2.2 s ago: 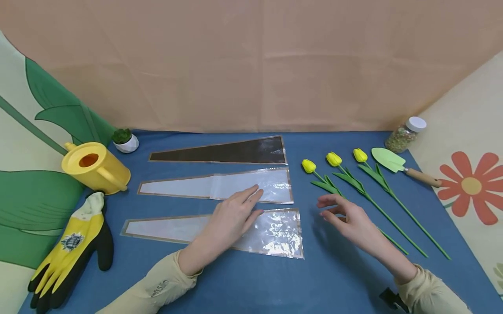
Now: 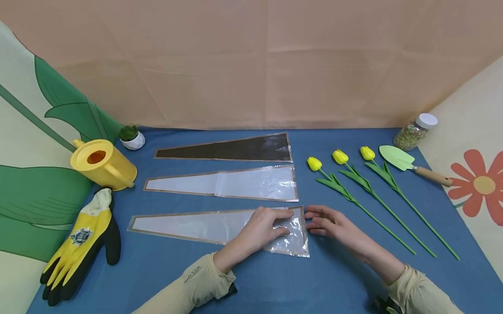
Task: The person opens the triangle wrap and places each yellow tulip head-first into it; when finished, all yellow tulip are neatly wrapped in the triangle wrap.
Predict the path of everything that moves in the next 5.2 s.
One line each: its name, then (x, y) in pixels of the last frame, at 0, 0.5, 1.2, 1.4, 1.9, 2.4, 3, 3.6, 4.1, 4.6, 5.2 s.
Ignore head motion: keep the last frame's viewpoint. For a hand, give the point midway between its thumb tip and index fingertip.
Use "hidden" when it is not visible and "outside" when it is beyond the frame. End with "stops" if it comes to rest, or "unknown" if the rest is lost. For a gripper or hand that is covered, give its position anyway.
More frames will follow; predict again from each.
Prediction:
right hand: (305, 213) (307, 209) (298, 219) (297, 220) (296, 220) (301, 217) (297, 218) (295, 217) (302, 214) (331, 205) (355, 201)

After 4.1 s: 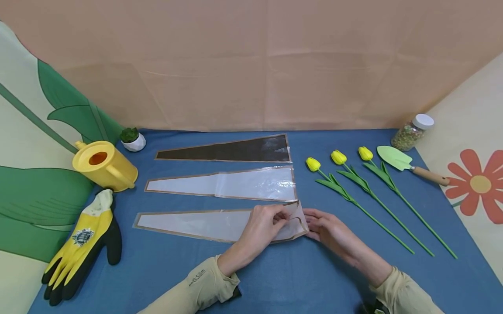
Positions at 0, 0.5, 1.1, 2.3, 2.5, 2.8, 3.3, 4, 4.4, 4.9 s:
yellow tulip with green stem: (351, 200) (351, 200) (351, 200) (350, 196) (348, 195) (349, 192) (359, 186) (373, 189) (378, 193) (368, 197)
right hand: (301, 214) (330, 205) (353, 201) (352, 203) (350, 204) (349, 204) (355, 196) (366, 196) (372, 200) (361, 204)

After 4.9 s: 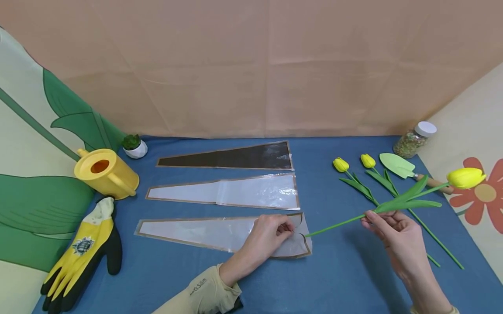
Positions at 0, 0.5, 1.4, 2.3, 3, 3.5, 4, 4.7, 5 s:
yellow tulip with green stem: (376, 211) (367, 217) (349, 222) (326, 222) (316, 223) (309, 225) (303, 219) (301, 225) (302, 229)
right hand: (365, 213) (356, 217) (337, 223) (314, 222) (305, 224) (299, 227) (298, 227) (325, 234) (343, 234)

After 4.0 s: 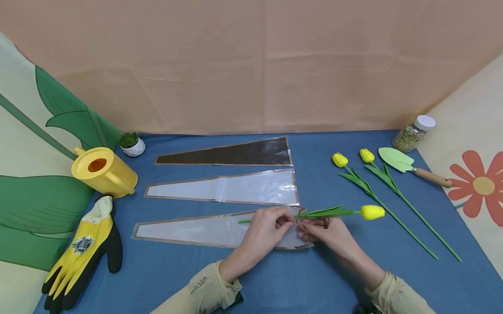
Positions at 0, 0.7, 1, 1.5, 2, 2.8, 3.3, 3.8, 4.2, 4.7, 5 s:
yellow tulip with green stem: (303, 215) (300, 221) (301, 225) (300, 225) (300, 224) (301, 226) (304, 230) (297, 231) (292, 232) (277, 237) (271, 237)
right hand: (298, 223) (325, 230) (343, 229) (350, 225) (351, 226) (352, 224) (350, 221) (343, 224) (337, 224) (321, 227) (316, 225)

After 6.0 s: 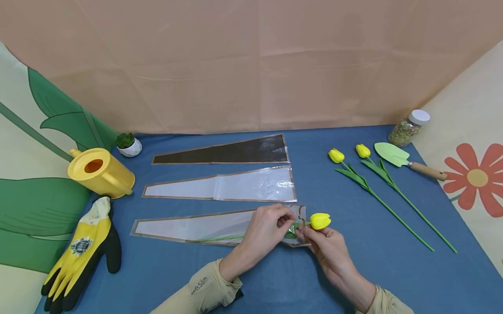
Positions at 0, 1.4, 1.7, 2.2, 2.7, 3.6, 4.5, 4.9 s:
yellow tulip with green stem: (255, 234) (255, 236) (257, 236) (255, 237) (250, 237) (242, 236) (228, 240) (228, 244)
right hand: (299, 226) (327, 220) (330, 220) (327, 221) (320, 221) (314, 221) (303, 224) (307, 225)

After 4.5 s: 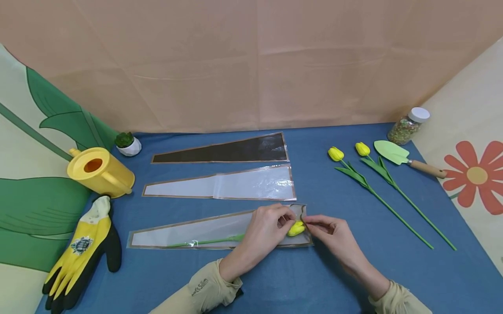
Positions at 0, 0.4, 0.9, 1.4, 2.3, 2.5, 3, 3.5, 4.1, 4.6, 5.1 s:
left hand: (292, 221) (292, 227) (271, 200) (278, 179) (283, 179) (282, 179) (281, 181) (281, 181) (284, 180) (282, 180) (279, 180)
right hand: (302, 222) (307, 224) (350, 189) (368, 183) (369, 192) (369, 192) (336, 184) (295, 177) (287, 176) (287, 175) (291, 176)

